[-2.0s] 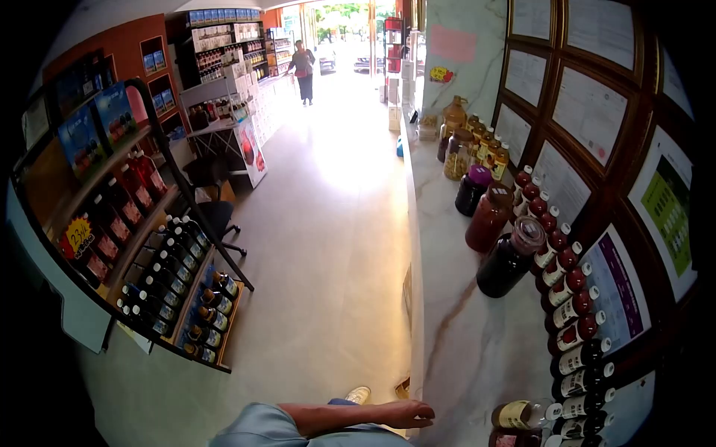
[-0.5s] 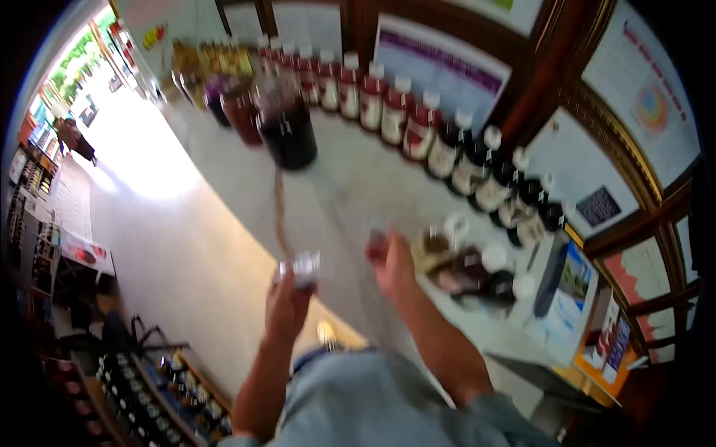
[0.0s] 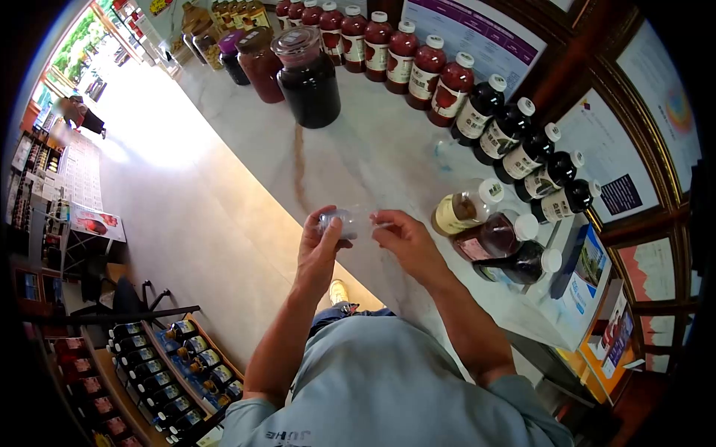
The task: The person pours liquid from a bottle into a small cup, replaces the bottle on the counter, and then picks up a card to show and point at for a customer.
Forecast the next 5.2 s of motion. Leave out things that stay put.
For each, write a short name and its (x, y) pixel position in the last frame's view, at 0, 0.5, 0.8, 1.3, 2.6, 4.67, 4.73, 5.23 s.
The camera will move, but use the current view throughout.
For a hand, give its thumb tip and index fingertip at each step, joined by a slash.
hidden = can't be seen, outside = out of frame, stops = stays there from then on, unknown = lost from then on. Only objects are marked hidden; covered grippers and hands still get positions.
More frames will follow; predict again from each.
small clear plastic cup: (362, 221) (371, 240) (383, 255) hidden (378, 280) hidden hidden hidden
stack of clear plastic cups: (336, 225) (340, 239) (346, 250) (344, 225) (427, 216) stops
left hand: (332, 220)/(335, 209) (350, 240)/(342, 225) (359, 249)/(353, 239) (357, 226)/(344, 224) (389, 290)/(387, 273) (405, 324)/(399, 308) (407, 324)/(400, 308) (401, 336)/(387, 323)
right hand: (378, 229)/(373, 221) (371, 251)/(369, 237) (378, 264)/(381, 256) (436, 276)/(435, 270) (574, 286)/(588, 273) (565, 303)/(578, 292) (565, 303)/(578, 294) (563, 305)/(577, 288)

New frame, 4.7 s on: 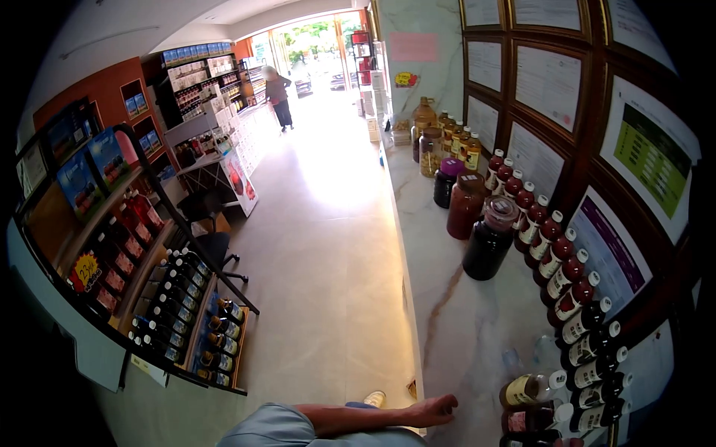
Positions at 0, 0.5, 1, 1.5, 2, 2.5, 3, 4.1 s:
small clear plastic cup: hidden hidden hidden hidden (226, 369) (246, 316) (253, 333) (299, 264)
left hand: (452, 416)/(454, 405) (440, 423)/(436, 411) (417, 437)/(414, 430) (284, 397)/(280, 396) (232, 369)/(232, 368) (251, 319)/(249, 314) (257, 336)/(260, 329) (303, 265)/(304, 266)
right hand: (560, 442)/(570, 442) (557, 445)/(571, 441) outside (276, 416)/(278, 416) (197, 363)/(204, 363) (224, 302)/(240, 304) (240, 325)/(243, 321) (328, 248)/(331, 253)

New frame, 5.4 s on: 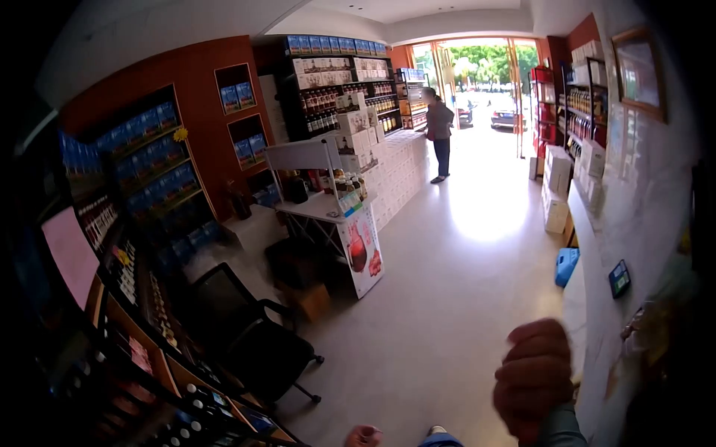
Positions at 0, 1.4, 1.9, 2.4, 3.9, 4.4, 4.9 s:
left hand: (371, 432)/(367, 429) outside unknown
right hand: (470, 373)/(489, 353) (409, 434)/(405, 428) unknown

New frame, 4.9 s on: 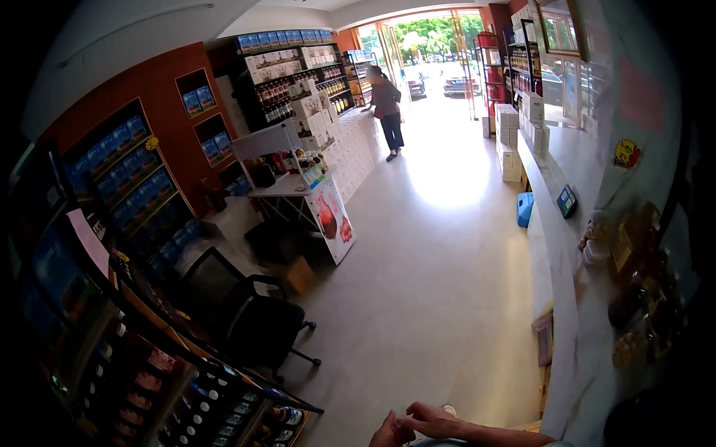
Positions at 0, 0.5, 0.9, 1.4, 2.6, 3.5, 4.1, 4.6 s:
small clear plastic cup: hidden hidden (398, 412) (394, 410) (392, 414) (414, 413) outside outside
left hand: (389, 414)/(411, 422) (393, 410)/(408, 414) (392, 409)/(398, 412) (387, 408)/(390, 413) (384, 411)/(392, 414) (420, 413)/(416, 406) outside outside
right hand: (402, 419)/(411, 414) (398, 420)/(410, 410) (396, 415)/(405, 404) (393, 415)/(401, 402) (394, 413)/(402, 404) (453, 334)/(464, 316) (475, 337)/(486, 321) unknown

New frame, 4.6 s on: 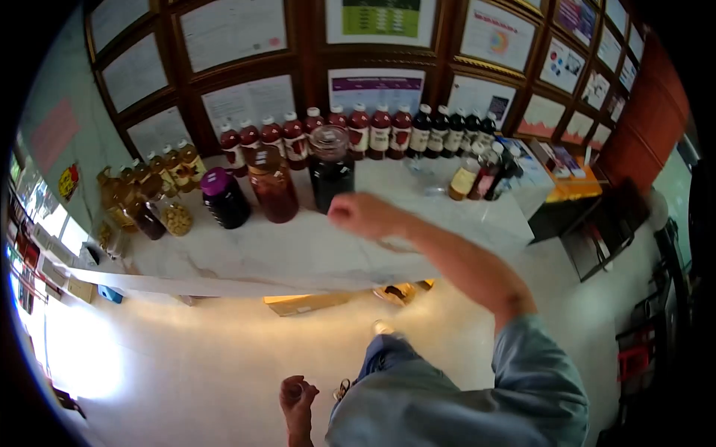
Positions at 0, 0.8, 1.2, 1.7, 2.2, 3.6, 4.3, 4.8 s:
small clear plastic cup: (302, 390) (435, 326) (491, 285) hidden hidden hidden hidden hidden
dark juice bottle with blue label: (499, 182) (499, 182) (499, 182) (499, 182) (491, 168) (503, 179) (511, 173) (514, 172)
left hand: (315, 388)/(303, 380) (443, 288)/(434, 299) (493, 276)/(493, 278) (519, 179)/(514, 182) (524, 167)/(519, 169) (530, 171)/(517, 164) (534, 172)/(528, 172) (533, 173)/(528, 172)
right hand: (334, 223)/(338, 219) (512, 154)/(505, 145) (546, 158)/(545, 158) (515, 151)/(511, 145) (524, 155)/(520, 147) (538, 157)/(532, 156) (541, 161)/(536, 152) (544, 160)/(539, 152)

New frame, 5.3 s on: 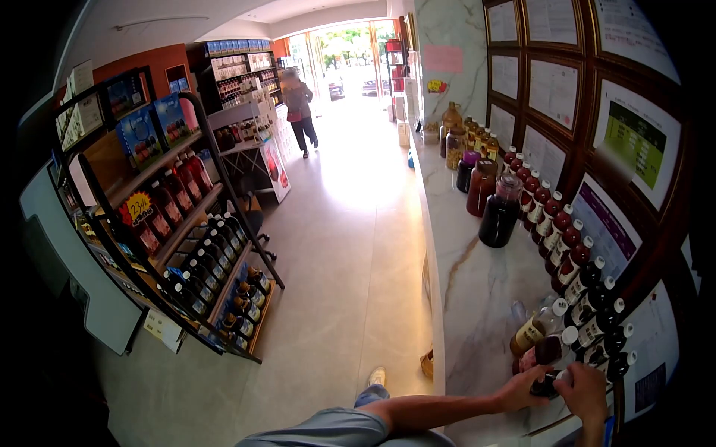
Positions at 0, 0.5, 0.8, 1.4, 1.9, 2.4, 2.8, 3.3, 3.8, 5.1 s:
small clear plastic cup: hidden (515, 422) (529, 383) (512, 392) (463, 391) (470, 396) (447, 393) (436, 371) (437, 377) (439, 382)
dark juice bottle with blue label: (545, 384) (525, 424) (537, 391) (532, 399) stops
white bottle cap: (564, 378) (549, 419) (571, 377) (600, 371) hidden hidden hidden hidden hidden hidden
left hand: (542, 400)/(539, 378) (535, 397)/(531, 375) (541, 397)/(543, 372) (520, 399)/(520, 384) (471, 398)/(471, 388) (475, 404)/(475, 390) (457, 398)/(456, 384) (444, 378)/(437, 361) (445, 384)/(442, 369) (448, 390)/(445, 376)
right hand: (557, 386)/(571, 376) (553, 385)/(560, 377) (571, 381)/(577, 370) (590, 382)/(599, 364) (536, 402)/(543, 397) (553, 425)/(572, 406) (546, 439)/(559, 422) (544, 413)/(576, 413) (515, 407)/(555, 403) (518, 405)/(553, 400)

